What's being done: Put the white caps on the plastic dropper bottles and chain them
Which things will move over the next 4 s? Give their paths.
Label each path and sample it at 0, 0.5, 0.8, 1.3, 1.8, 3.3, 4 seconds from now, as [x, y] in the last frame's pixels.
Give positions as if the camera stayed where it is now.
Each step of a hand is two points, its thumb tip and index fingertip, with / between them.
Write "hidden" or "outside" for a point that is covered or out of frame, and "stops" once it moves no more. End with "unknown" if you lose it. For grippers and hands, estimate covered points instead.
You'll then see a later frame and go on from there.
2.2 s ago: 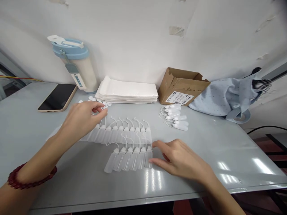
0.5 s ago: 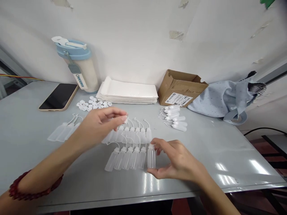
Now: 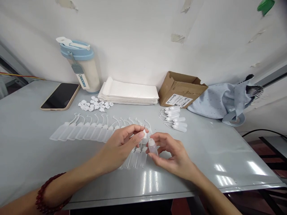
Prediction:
white needle-tip cap: [144, 134] [146, 138] [148, 139] [148, 141] [145, 142] [146, 140] [149, 144]
left hand: [145, 132]/[150, 132] [147, 137]/[147, 136] [148, 139]/[147, 138] [147, 139]/[148, 141] [144, 142]/[148, 144] [149, 140]/[148, 144] [151, 142]/[148, 150]
right hand: [150, 156]/[150, 138] [148, 152]/[148, 138] [149, 150]/[150, 137] [150, 149]/[149, 138] [149, 150]/[148, 140] [153, 147]/[151, 143] [151, 149]/[151, 145]

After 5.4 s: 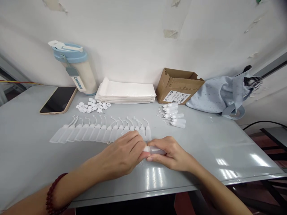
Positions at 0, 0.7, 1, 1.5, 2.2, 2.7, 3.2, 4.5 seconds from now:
translucent plastic dropper bottle: [156, 150] [177, 117] [179, 118] [179, 118] [182, 116] [183, 116] [184, 118] [180, 120]
translucent plastic dropper bottle: [142, 156] [142, 156] [142, 156] [142, 156] [142, 156] [142, 156] [142, 156] [147, 148]
white needle-tip cap: [147, 149] [170, 115] [171, 115] [172, 115] [175, 113] [177, 113] [175, 115] [172, 118]
white needle-tip cap: hidden hidden hidden hidden [87, 111] [87, 112] [89, 112] [120, 116]
left hand: [145, 152]/[141, 156] [100, 109]/[100, 108] [99, 110]/[98, 109] [100, 110]/[95, 111] [86, 112]/[85, 113] [87, 114]/[87, 113] [90, 113]/[90, 114] [121, 118]/[118, 117]
right hand: [147, 159]/[146, 155] [170, 118]/[172, 119] [172, 117]/[173, 116] [172, 118]/[172, 116] [175, 116]/[176, 113] [178, 116]/[177, 113] [179, 114]/[176, 112] [144, 161]/[147, 137]

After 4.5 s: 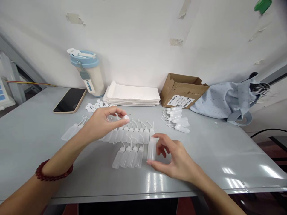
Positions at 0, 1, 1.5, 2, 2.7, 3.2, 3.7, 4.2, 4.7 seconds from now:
translucent plastic dropper bottle: [152, 149] [151, 140] [152, 139] [153, 141] [154, 143] [153, 141] [153, 131] [153, 144] [155, 143]
white needle-tip cap: [126, 118] [148, 135] [145, 136] [146, 138] [147, 140] [147, 140] [145, 130] [147, 142] [148, 141]
left hand: [128, 119]/[125, 119] [149, 135]/[148, 135] [147, 137]/[146, 136] [145, 139]/[148, 137] [144, 139]/[141, 142] [148, 138]/[145, 134] [142, 129]/[143, 129] [150, 142]/[144, 149] [146, 143]/[145, 146]
right hand: [148, 162]/[151, 139] [150, 145]/[149, 133] [151, 143]/[148, 133] [151, 146]/[150, 136] [152, 146]/[149, 137] [152, 146]/[147, 138] [150, 133]/[146, 129] [148, 149]/[146, 143] [149, 144]/[146, 148]

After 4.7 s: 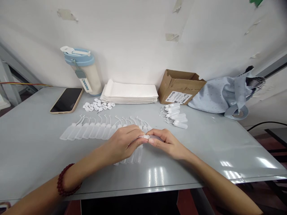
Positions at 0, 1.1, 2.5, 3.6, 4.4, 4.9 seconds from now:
translucent plastic dropper bottle: [154, 139] [153, 137] [170, 121] hidden hidden [167, 124]
translucent plastic dropper bottle: hidden hidden [152, 133] [152, 133] [153, 132] [156, 126]
white needle-tip cap: [146, 137] [146, 137] [163, 117] hidden hidden hidden
white needle-tip cap: hidden hidden hidden [109, 108] [118, 108] [140, 128]
left hand: [145, 139]/[144, 143] [144, 139]/[146, 141] [126, 116]/[129, 112] [108, 109]/[110, 107] [119, 109]/[116, 109] [142, 130]/[139, 129]
right hand: [148, 140]/[145, 145] [149, 132]/[151, 137] [166, 113]/[166, 117] [157, 137]/[155, 126] [151, 142]/[149, 126] [153, 130]/[151, 118]

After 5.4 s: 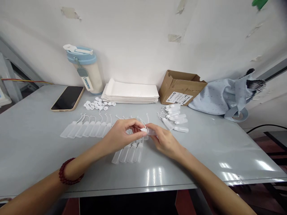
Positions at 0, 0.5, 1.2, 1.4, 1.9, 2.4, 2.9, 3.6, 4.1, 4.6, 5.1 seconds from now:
translucent plastic dropper bottle: [151, 132] [151, 133] [151, 133] [151, 134] [152, 135] [152, 136] [153, 137] [153, 140] [154, 140] [153, 137] [173, 112]
white needle-tip cap: [144, 130] [144, 131] [145, 131] [145, 132] [145, 133] [145, 135] [147, 135] [146, 139] [148, 137] [149, 137] [168, 108]
left hand: [146, 133]/[145, 131] [143, 132]/[146, 132] [146, 129]/[141, 126] [146, 130]/[143, 139] [143, 134]/[146, 134] [146, 134]/[142, 140] [146, 138]/[146, 140] [146, 137]/[142, 144] [147, 136]/[142, 146] [147, 135]/[146, 141] [113, 107]/[113, 108]
right hand: [153, 134]/[145, 127] [150, 136]/[146, 128] [150, 136]/[146, 130] [149, 138]/[145, 131] [148, 137]/[146, 131] [148, 140]/[148, 132] [149, 137]/[149, 136] [145, 145]/[147, 138] [146, 143]/[147, 138] [150, 134]/[149, 136] [169, 114]/[170, 110]

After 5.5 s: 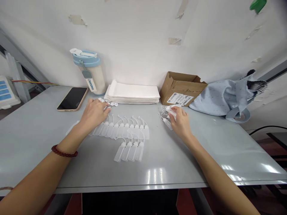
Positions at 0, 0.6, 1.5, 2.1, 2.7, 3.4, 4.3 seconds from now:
translucent plastic dropper bottle: [147, 133] [147, 133] [152, 128] [154, 127] [151, 131] [153, 133] [153, 140]
white needle-tip cap: hidden [111, 107] [132, 116] [146, 126] [146, 125] [149, 130] [149, 139]
left hand: [111, 108]/[110, 107] [113, 108]/[109, 109] [135, 118]/[133, 116] [147, 129]/[147, 125] [148, 127]/[146, 125] [149, 131]/[151, 130] [153, 141]/[152, 144]
right hand: [170, 114]/[170, 110] [152, 130]/[154, 121] [151, 135]/[151, 123] [153, 133]/[151, 123] [149, 134]/[151, 128] [148, 135]/[148, 131] [151, 133]/[153, 136]

